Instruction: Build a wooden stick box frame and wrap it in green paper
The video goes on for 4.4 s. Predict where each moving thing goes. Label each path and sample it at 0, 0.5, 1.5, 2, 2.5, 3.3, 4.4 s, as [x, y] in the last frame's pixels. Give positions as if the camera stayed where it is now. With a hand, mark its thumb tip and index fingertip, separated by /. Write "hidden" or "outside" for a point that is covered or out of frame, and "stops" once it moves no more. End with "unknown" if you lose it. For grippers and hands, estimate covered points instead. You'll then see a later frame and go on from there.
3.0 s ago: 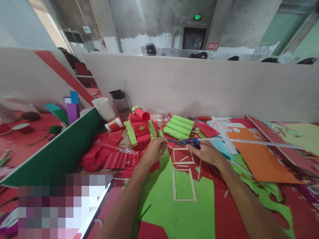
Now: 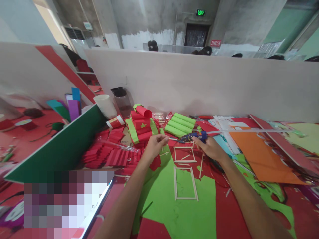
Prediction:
blue hot glue gun: [196, 136] [197, 136] [211, 130] [211, 129] [209, 137] [210, 138] [213, 138]
left hand: [172, 139]/[170, 141] [172, 139]/[171, 141] [170, 141]/[171, 141] [171, 143]/[173, 143] [171, 144]/[174, 144] [173, 144]/[176, 144] [174, 146]/[176, 144]
right hand: [194, 139]/[200, 148] [195, 138]/[200, 149] [208, 137]/[211, 143] [211, 138]/[213, 138] [212, 144]/[215, 145] [213, 144]/[216, 144] [218, 144]/[220, 143]

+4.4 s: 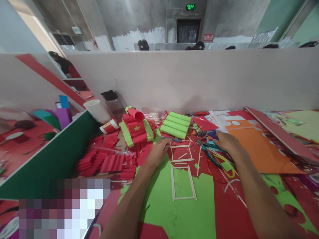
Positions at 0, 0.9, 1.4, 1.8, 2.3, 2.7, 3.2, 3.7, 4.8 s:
blue hot glue gun: [209, 134] [209, 134] [209, 133] [209, 130] [211, 119] [216, 119] [208, 132] [199, 133] [196, 135]
short wooden stick: [161, 154] [161, 154] [161, 154] [161, 154] [161, 154] [163, 153] [166, 144] [169, 142] [171, 142]
left hand: [170, 146]/[172, 144] [170, 145]/[172, 146] [170, 146]/[172, 145] [166, 145]/[170, 142] [155, 146]/[160, 143] [161, 154]/[160, 156] [169, 144]/[170, 145] stops
right hand: [214, 140]/[217, 138] [213, 139]/[216, 138] [213, 139]/[216, 138] [214, 136]/[217, 135] [214, 129]/[214, 126] [212, 131]/[216, 133] [204, 138]/[203, 139] [196, 139]/[197, 142] [194, 140]/[195, 142]

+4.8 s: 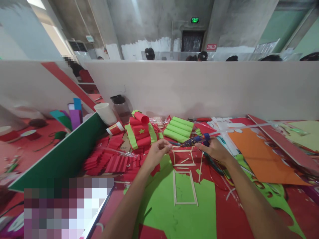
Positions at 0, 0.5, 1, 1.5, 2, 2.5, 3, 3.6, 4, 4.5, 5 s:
blue hot glue gun: [199, 140] [198, 140] [198, 140] [198, 140] [198, 140] [200, 145] [204, 143] [203, 149] stops
short wooden stick: [174, 146] [174, 146] [174, 146] [174, 146] [174, 146] [170, 145] [171, 154] [174, 160] stops
left hand: [173, 146]/[171, 148] [173, 145]/[170, 148] [172, 144]/[170, 148] [173, 145]/[170, 148] [172, 144]/[171, 148] [170, 144]/[168, 147] [173, 154]/[173, 153] [173, 159]/[176, 159] [173, 159]/[176, 159] [174, 161]/[176, 162] [172, 161]/[177, 164]
right hand: [197, 145]/[197, 147] [196, 146]/[197, 148] [196, 145]/[197, 147] [196, 145]/[198, 148] [196, 146]/[198, 149] [199, 149]/[200, 149] [208, 153]/[205, 149] [210, 157]/[215, 157] [210, 159]/[213, 156] [211, 158]/[213, 154] [213, 158]/[214, 155]

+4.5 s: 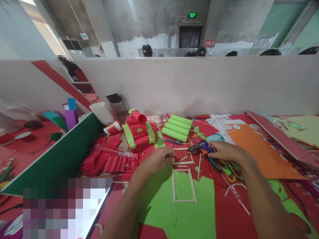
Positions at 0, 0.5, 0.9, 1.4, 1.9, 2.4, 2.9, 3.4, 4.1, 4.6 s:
blue hot glue gun: [201, 147] [202, 147] [203, 142] [204, 138] [209, 130] [211, 128] [210, 130] [201, 135] stops
short wooden stick: hidden hidden hidden hidden [162, 146] [159, 144] [163, 140] [170, 142] [173, 144] [173, 144]
left hand: [173, 159]/[175, 160] [171, 159]/[175, 162] [171, 160]/[176, 162] [159, 152]/[162, 153] [162, 151]/[163, 147] [159, 148]/[160, 149] [163, 140]/[163, 139] [169, 145]/[168, 143] [171, 146]/[171, 146] [171, 145]/[170, 146]
right hand: [209, 155]/[212, 152] [212, 155]/[213, 152] [210, 152]/[212, 149] [211, 148]/[208, 144] [212, 139]/[210, 135] [211, 137]/[214, 136] [209, 136]/[213, 142] [199, 139]/[204, 145] stops

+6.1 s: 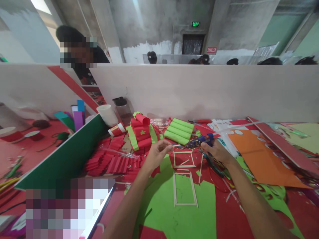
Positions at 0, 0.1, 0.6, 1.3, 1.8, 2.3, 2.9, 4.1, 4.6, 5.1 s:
blue hot glue gun: [203, 140] [207, 137] [219, 131] [215, 142] [214, 141] [212, 142] [212, 140] [208, 141] stops
short wooden stick: [175, 146] [176, 147] [191, 148] [200, 151] [200, 151] [199, 151] [199, 152] [196, 150] [193, 148] [193, 148]
left hand: [173, 147]/[172, 149] [174, 147]/[173, 149] [191, 150]/[194, 153] [196, 156]/[199, 158] [195, 157]/[197, 160] [196, 156]/[197, 158] [195, 158]/[197, 161] [194, 160]/[198, 161] [185, 148]/[188, 150] [170, 162]/[173, 162]
right hand: [200, 144]/[207, 152] [204, 140]/[208, 150] [216, 142]/[219, 141] [217, 149]/[220, 149] [216, 149]/[219, 148] [213, 148]/[216, 146] [214, 142]/[216, 143] [209, 146]/[208, 146] [201, 165]/[197, 164] [200, 165]/[198, 166]

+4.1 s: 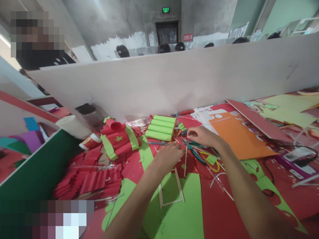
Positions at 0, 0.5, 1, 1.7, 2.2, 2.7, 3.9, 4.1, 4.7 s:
left hand: [176, 156]/[180, 156] [163, 147]/[167, 148] [150, 164]/[155, 163] [156, 167]/[160, 158] [154, 164]/[160, 158] [154, 164]/[160, 159] [148, 161]/[151, 162] [150, 181]/[153, 181] [157, 190]/[163, 194]
right hand: [189, 138]/[188, 138] [183, 159]/[179, 159] [182, 159]/[181, 160] [181, 159]/[180, 160] [181, 159]/[180, 160] [181, 159]/[180, 160] [182, 149]/[180, 150] stops

